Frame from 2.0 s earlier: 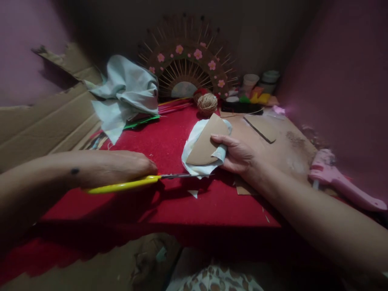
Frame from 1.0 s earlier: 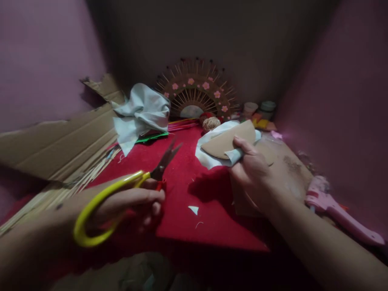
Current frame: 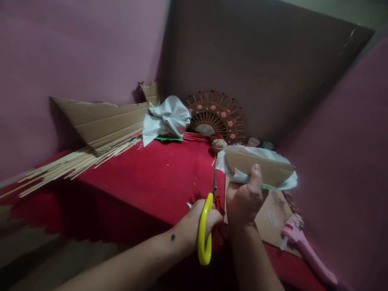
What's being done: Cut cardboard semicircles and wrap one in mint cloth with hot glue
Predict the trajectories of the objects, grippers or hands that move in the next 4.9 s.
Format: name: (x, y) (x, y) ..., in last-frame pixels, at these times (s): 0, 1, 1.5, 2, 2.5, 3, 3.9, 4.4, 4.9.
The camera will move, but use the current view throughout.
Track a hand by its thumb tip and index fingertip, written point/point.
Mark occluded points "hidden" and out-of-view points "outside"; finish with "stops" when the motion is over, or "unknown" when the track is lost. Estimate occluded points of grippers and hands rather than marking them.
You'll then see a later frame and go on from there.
red and yellow handled scissors: (213, 199) (211, 200) (208, 201) (212, 195) (205, 197) (210, 194) (178, 159) (177, 164) (177, 164)
cardboard semicircle with mint cloth: (257, 167) (254, 171) (254, 168) (253, 170) (256, 169) (253, 169) (241, 164) (217, 174) (208, 188)
left hand: (223, 221)/(230, 236) (223, 207)/(222, 230) (216, 229)/(222, 236) (216, 213)/(221, 233) (214, 215)/(218, 220) (214, 218)/(218, 232) (180, 170)/(173, 171) (189, 158)/(187, 161) (230, 177)/(230, 181)
right hand: (259, 165)/(268, 157) (253, 169)/(256, 164) (258, 167)/(263, 158) (257, 168)/(260, 161) (261, 167)/(266, 158) (258, 168)/(263, 159) (247, 162)/(251, 155) (224, 172)/(218, 167) (214, 186)/(205, 178)

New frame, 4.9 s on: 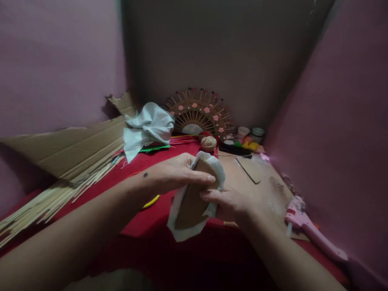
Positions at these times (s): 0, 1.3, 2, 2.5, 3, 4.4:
cardboard semicircle with mint cloth: (195, 199) (226, 162) (208, 170) (203, 172) (208, 168) (215, 169)
left hand: (215, 181)/(218, 184) (243, 153)/(247, 142) (229, 153)/(229, 152) (224, 160)/(225, 162) (211, 147)/(212, 147) (206, 179)/(204, 171)
right hand: (201, 194)/(192, 187) (285, 149)/(248, 152) (244, 139)/(201, 144) (211, 163)/(205, 156) (214, 158)/(212, 155) (219, 161)/(218, 159)

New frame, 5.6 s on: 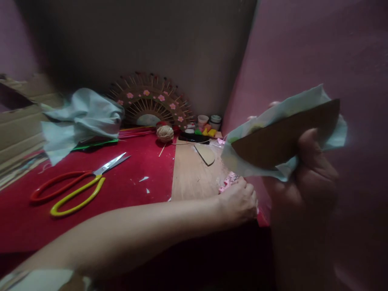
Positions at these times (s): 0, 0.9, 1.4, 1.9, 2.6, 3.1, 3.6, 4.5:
cardboard semicircle with mint cloth: (285, 135) (240, 132) (232, 131) (210, 132) (198, 145) (197, 145) (195, 147) (200, 145)
pink hot glue gun: (229, 184) (182, 168) (152, 156) (142, 122) (159, 141) (160, 144) (161, 145) (166, 144)
left hand: (253, 206)/(249, 204) (191, 176)/(185, 180) (164, 162)/(160, 169) (167, 131)/(158, 145) (177, 151)/(175, 149) unknown
right hand: (306, 128)/(313, 111) (247, 127)/(246, 115) (241, 124)/(237, 118) (215, 127)/(213, 121) (205, 138)/(202, 133) (204, 139)/(204, 134) (200, 142)/(201, 136) (204, 140)/(206, 135)

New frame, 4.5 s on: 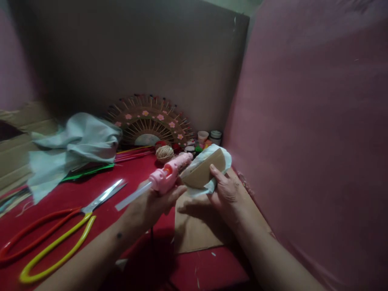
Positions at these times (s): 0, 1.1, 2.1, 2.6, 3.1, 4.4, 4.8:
cardboard semicircle with mint cloth: (206, 169) (202, 176) (203, 175) (204, 174) (203, 174) (209, 170) (213, 168)
pink hot glue gun: (169, 174) hidden (180, 183) (181, 184) stops
right hand: (210, 164)/(211, 158) (199, 173)/(200, 163) (201, 171)/(201, 162) (203, 170)/(202, 162) (204, 169)/(203, 162) (211, 165)/(209, 160) (215, 163)/(214, 158)

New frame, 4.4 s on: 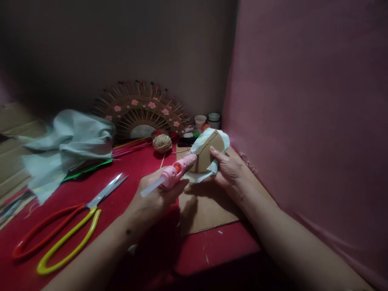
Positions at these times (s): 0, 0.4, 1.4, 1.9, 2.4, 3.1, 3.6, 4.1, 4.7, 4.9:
cardboard semicircle with mint cloth: (208, 153) (211, 150) (215, 146) (216, 147) (216, 146) (223, 139) (259, 117) (223, 140) (193, 164) (189, 166)
pink hot glue gun: (176, 171) (176, 170) (178, 172) (181, 173) (181, 171) (186, 175) (252, 187) (236, 185) stops
left hand: (189, 179)/(189, 162) (187, 178)/(189, 169) (186, 179)/(191, 169) (189, 180)/(193, 163) (188, 180)/(192, 168) (192, 183)/(195, 165) (243, 183)/(242, 175) unknown
right hand: (209, 147)/(207, 142) (213, 144)/(212, 139) (218, 140)/(218, 135) (219, 140)/(217, 136) (219, 140)/(217, 134) (229, 131)/(229, 126) (272, 107)/(271, 88) (230, 134)/(227, 123) (195, 156)/(192, 151) (194, 157)/(191, 153)

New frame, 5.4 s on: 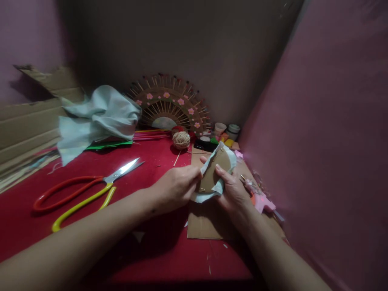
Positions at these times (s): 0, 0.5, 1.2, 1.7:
cardboard semicircle with mint cloth: (214, 172) (205, 180) (203, 185) (205, 181)
left hand: (200, 180)/(202, 184) (200, 154)/(204, 151) (205, 162)/(206, 151) (198, 155)/(205, 154)
right hand: (214, 164)/(206, 157) (209, 170)/(204, 161) (202, 174)/(198, 167) (209, 169)/(206, 163)

